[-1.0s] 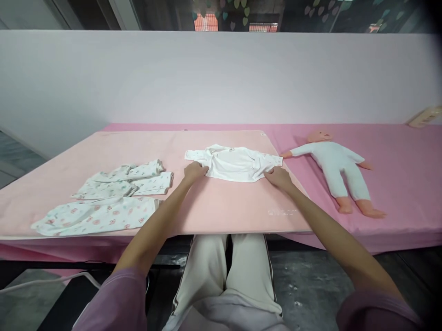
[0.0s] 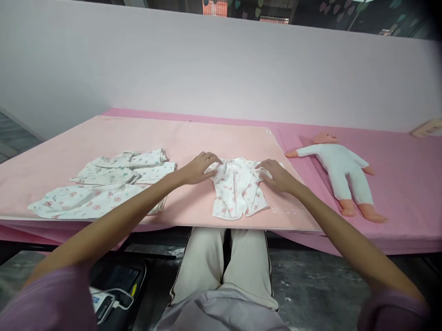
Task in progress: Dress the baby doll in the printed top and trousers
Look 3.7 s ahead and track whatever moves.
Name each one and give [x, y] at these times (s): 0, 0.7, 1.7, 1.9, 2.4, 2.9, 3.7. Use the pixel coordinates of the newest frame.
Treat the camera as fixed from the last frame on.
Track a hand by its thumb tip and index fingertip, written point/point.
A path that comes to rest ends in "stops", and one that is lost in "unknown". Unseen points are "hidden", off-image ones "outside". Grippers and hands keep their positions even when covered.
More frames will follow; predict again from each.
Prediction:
white baby top with pink print: [238, 188] [235, 181] [250, 155] [250, 179] [249, 185] [251, 161] [258, 159]
left hand: [218, 172]/[222, 166] [227, 153]/[226, 152] [240, 103]/[230, 104] [229, 117]/[220, 113] [240, 113]/[227, 102] [257, 115]/[243, 122] [303, 72]/[281, 91]
right hand: [262, 174]/[256, 170] [248, 150]/[251, 151] [278, 143]/[292, 127] [302, 177]/[300, 149] [282, 116]/[302, 119] [278, 109]/[292, 127] [284, 81]/[279, 108]

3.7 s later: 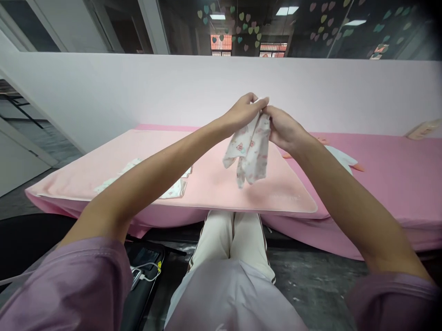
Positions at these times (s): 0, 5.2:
white baby top with pink print: [250, 147] [153, 178]
left hand: [268, 98]/[259, 107] [248, 230]/[248, 231]
right hand: [259, 102]/[259, 116] [234, 220]/[232, 234]

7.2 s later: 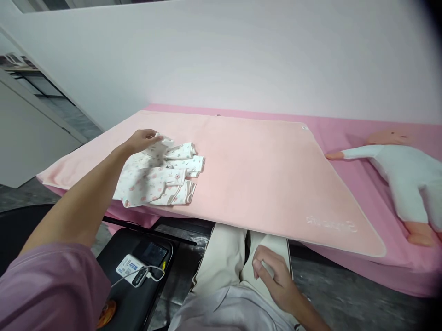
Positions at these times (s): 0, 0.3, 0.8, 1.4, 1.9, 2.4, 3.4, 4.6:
white baby top with green print: [164, 150] [197, 146] [331, 124] [297, 141] [264, 159] [261, 155] [266, 155] [271, 155]
left hand: [168, 134]/[162, 137] [229, 109]/[225, 108] [254, 177]/[268, 134] [241, 125]/[235, 125] [231, 148]/[224, 150] [234, 140]/[229, 137] [252, 171]/[256, 165] [251, 167]/[254, 166]
right hand: [257, 263]/[259, 278] [237, 162]/[252, 124] [340, 24]/[337, 12] [410, 56]/[399, 63] [310, 152]/[313, 158] [309, 149]/[312, 151] [266, 145]/[270, 151] [288, 164]/[289, 167]

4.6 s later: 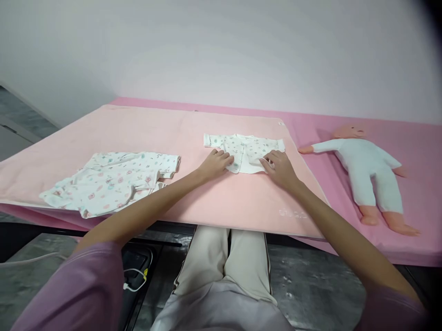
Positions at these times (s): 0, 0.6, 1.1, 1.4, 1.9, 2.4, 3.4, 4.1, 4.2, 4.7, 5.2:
left hand: [228, 165]/[231, 163] [230, 145]/[238, 142] [234, 138]/[237, 135] [214, 138]/[211, 136] [212, 139]/[208, 130] [238, 174]/[234, 168] [238, 155]/[235, 153] [230, 165]/[226, 164] [233, 164]/[230, 164] [237, 167]/[236, 165] [227, 158]/[224, 161]
right hand: [261, 160]/[263, 164] [253, 144]/[248, 142] [252, 138]/[252, 136] unknown

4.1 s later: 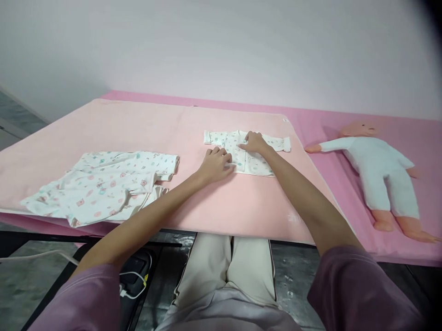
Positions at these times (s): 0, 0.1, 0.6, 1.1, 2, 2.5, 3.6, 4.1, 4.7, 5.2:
baby doll with white body: [378, 164] [378, 164] [378, 164] [378, 164] [378, 164] [378, 164] [378, 164] [375, 163] [318, 148] [262, 147]
left hand: [234, 165]/[230, 164] [237, 164]/[233, 164] [241, 167]/[240, 165] [231, 158]/[227, 160] [226, 154]/[224, 151] [264, 128]/[262, 134] [280, 134]/[276, 131] [336, 146]/[327, 142] [285, 127]/[275, 128] [230, 139]/[227, 132]
right hand: [240, 146]/[246, 142] [240, 147]/[246, 143] [244, 139]/[250, 142] [239, 139]/[244, 140] [241, 161]/[246, 157] [289, 158]/[293, 161] unknown

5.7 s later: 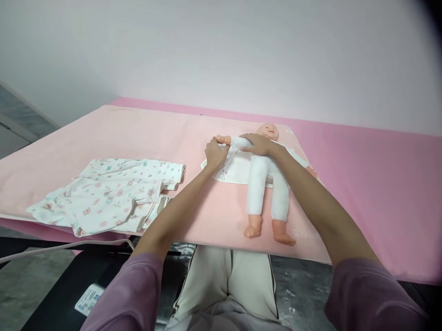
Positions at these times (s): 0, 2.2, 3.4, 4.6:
white baby top with green print: [236, 166] [221, 163] [217, 162] [259, 171]
baby doll with white body: [268, 161] [253, 157] [246, 157] [250, 160]
left hand: [227, 145]/[221, 141] [211, 144]/[211, 145] [210, 148]/[208, 146] [277, 149]/[271, 144]
right hand: [241, 150]/[240, 141] [272, 153]/[268, 143] [265, 162]/[272, 155] [279, 157]/[284, 151]

